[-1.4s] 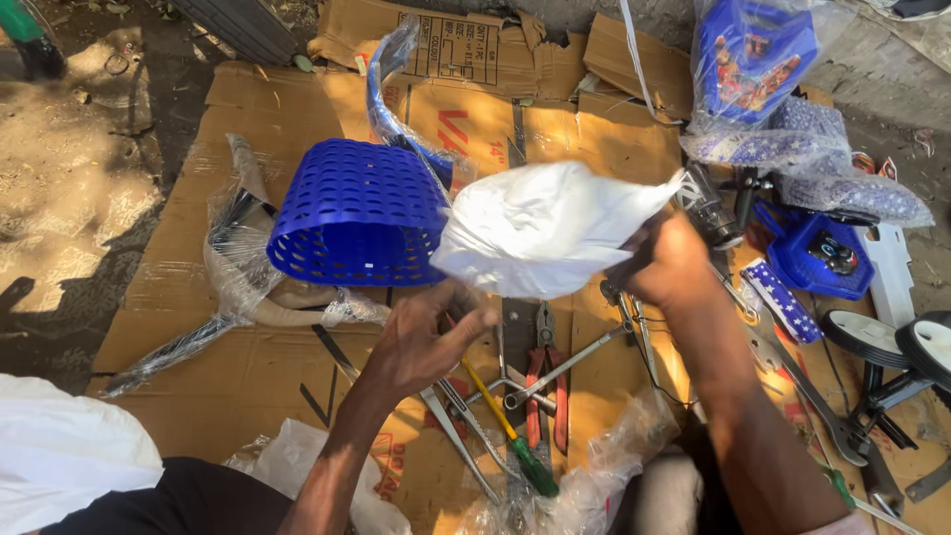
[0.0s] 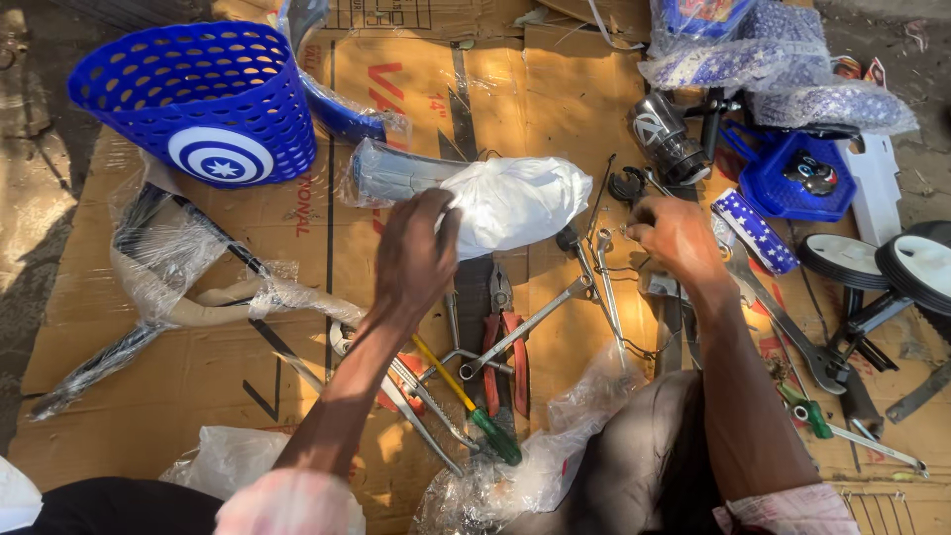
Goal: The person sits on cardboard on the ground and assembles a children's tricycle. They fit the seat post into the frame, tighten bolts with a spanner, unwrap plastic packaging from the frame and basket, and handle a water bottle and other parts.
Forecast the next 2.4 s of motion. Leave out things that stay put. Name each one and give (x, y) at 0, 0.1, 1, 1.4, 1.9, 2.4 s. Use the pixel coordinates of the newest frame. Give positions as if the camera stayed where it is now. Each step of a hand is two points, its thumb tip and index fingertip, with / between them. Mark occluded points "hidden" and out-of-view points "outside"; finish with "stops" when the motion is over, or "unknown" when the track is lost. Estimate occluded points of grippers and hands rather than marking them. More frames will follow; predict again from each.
white plastic bag of parts: (513, 204) (524, 200) (496, 279) (485, 300) (495, 292) (491, 305)
left hand: (454, 210)/(450, 197) (480, 178)/(469, 164) (498, 234)/(490, 224) (485, 245)/(481, 237) (490, 227)/(490, 226) (489, 225)/(481, 235)
right hand: (630, 228)/(634, 220) (632, 243)/(634, 234) (519, 248)/(523, 221) (506, 276)/(496, 252) (510, 254)/(518, 232) (513, 275)/(507, 256)

